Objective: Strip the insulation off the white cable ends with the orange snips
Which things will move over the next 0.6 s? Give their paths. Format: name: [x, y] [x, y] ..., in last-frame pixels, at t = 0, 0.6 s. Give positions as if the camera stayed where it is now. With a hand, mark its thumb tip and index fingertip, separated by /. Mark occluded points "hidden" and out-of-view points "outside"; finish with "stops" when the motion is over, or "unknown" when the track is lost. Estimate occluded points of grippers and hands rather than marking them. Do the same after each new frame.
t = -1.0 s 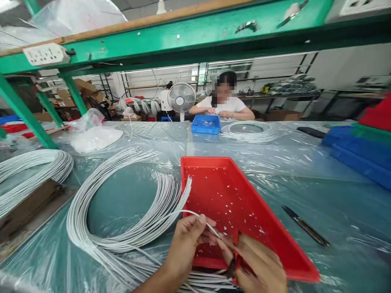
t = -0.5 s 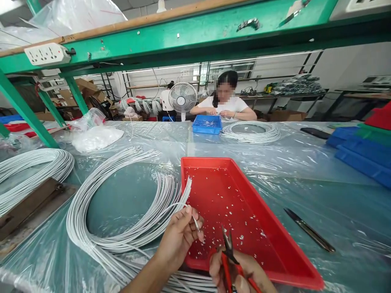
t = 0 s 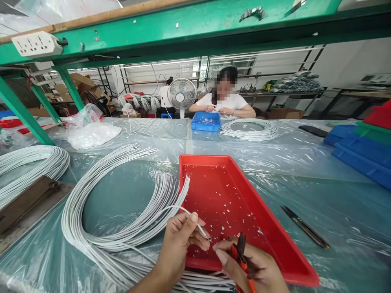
orange-handled snips: [236, 261] [246, 259]
single white cable: [182, 208] [191, 217]
left hand: [197, 210]/[203, 224] [206, 222]/[212, 219]

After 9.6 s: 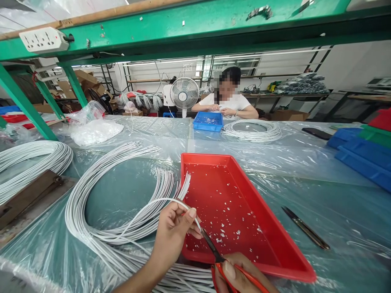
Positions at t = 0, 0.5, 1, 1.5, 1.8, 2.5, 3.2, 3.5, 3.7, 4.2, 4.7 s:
orange-handled snips: hidden hidden hidden [248, 249] [263, 247] [252, 227] [252, 237] [252, 236] [250, 235] [255, 232] [253, 232]
single white cable: [177, 201] [177, 200] [182, 206] [195, 216] [203, 231] [183, 222] [219, 225] [221, 227] [223, 227] [225, 230] [222, 223]
left hand: [197, 208]/[194, 218] [195, 206]/[193, 216] [199, 209]/[197, 219] [209, 217]/[213, 223] [227, 235]/[240, 245] [203, 214]/[207, 215] [219, 230]/[224, 232] [219, 234]/[227, 233] [220, 234]/[228, 236] [226, 230]/[230, 245] [214, 229]/[222, 224]

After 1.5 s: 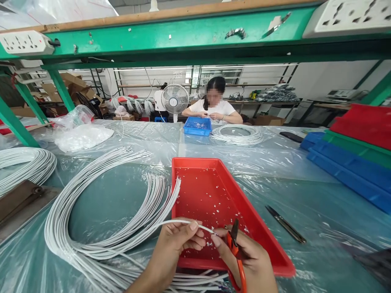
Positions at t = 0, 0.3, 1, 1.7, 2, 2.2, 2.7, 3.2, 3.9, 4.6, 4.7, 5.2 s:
orange-handled snips: [235, 251] [248, 248] [238, 228] [238, 238] [238, 237] [237, 237] [241, 233] [239, 234] [241, 242] [232, 246] [230, 246] [238, 242]
single white cable: [185, 221] [192, 236] [174, 229] [208, 229] [210, 231] [212, 230] [214, 234] [210, 227] [212, 234] [210, 230] [205, 224] [206, 225]
left hand: [198, 221]/[202, 227] [215, 239]/[228, 248] [193, 219]/[197, 220] [208, 234]/[213, 236] [208, 238]/[216, 237] [209, 238]/[217, 239] [214, 234]/[218, 248] [204, 234]/[211, 227] [208, 238]/[214, 238] [213, 233]/[211, 241] [209, 230]/[207, 237] [204, 232]/[208, 232]
right hand: [213, 237]/[213, 239] [222, 236]/[220, 231] [224, 220]/[220, 215] [213, 231]/[212, 225] [215, 232]/[217, 235] [216, 231]/[220, 237] [222, 223]/[221, 223] [229, 222]/[222, 219] [225, 234]/[221, 235] [229, 241]/[219, 239] [229, 243]/[216, 237] [218, 228]/[215, 228]

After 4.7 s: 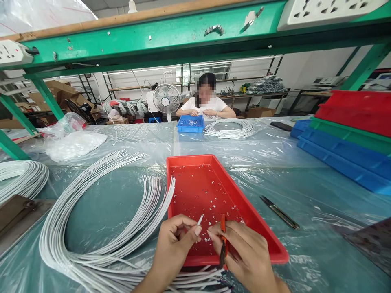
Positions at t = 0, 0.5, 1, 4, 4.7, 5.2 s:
orange-handled snips: [224, 242] [231, 236] [231, 237] [221, 259] [232, 247] [230, 248]
single white cable: [199, 222] [200, 223] [187, 237] [172, 213] [190, 223] [203, 230]
left hand: [202, 228]/[202, 235] [198, 231]/[202, 230] [214, 251]/[221, 258] [189, 217]/[194, 231] [190, 226]/[199, 231] [198, 235]/[206, 229]
right hand: [223, 238]/[210, 234] [211, 224]/[209, 225] [208, 230]/[211, 229] [202, 247]/[207, 253] [212, 235]/[212, 237] [208, 234]/[207, 233]

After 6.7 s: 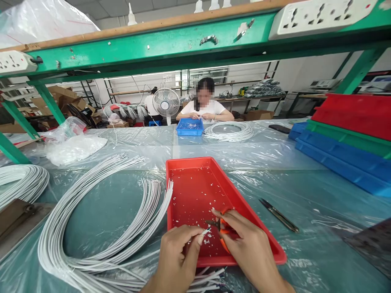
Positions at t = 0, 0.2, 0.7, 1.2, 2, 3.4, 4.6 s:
orange-handled snips: [222, 228] [226, 223] [236, 246] [231, 249] [217, 259] [220, 253] [219, 259]
single white cable: [204, 233] [204, 233] [206, 236] [183, 227] [176, 228] [169, 219] [178, 231]
left hand: [200, 237]/[208, 234] [200, 237]/[208, 234] [201, 241]/[210, 237] [199, 230]/[212, 243] [196, 232]/[205, 242] [188, 227]/[197, 244] [200, 238]/[209, 247]
right hand: [222, 228]/[213, 221] [226, 223]/[223, 224] [215, 233]/[214, 239] [222, 241]/[213, 239] [213, 253]/[208, 259] [196, 253]/[203, 263] [207, 246]/[210, 253]

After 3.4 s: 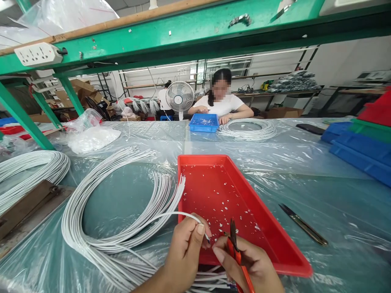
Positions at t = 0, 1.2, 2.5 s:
orange-handled snips: [236, 254] [234, 260] [246, 253]
single white cable: [182, 213] [191, 226] [194, 224]
left hand: [203, 223]/[211, 241] [215, 236]/[224, 246] [220, 234]/[227, 241]
right hand: [210, 251]/[217, 261] [221, 245]/[224, 252] [229, 242]/[219, 238]

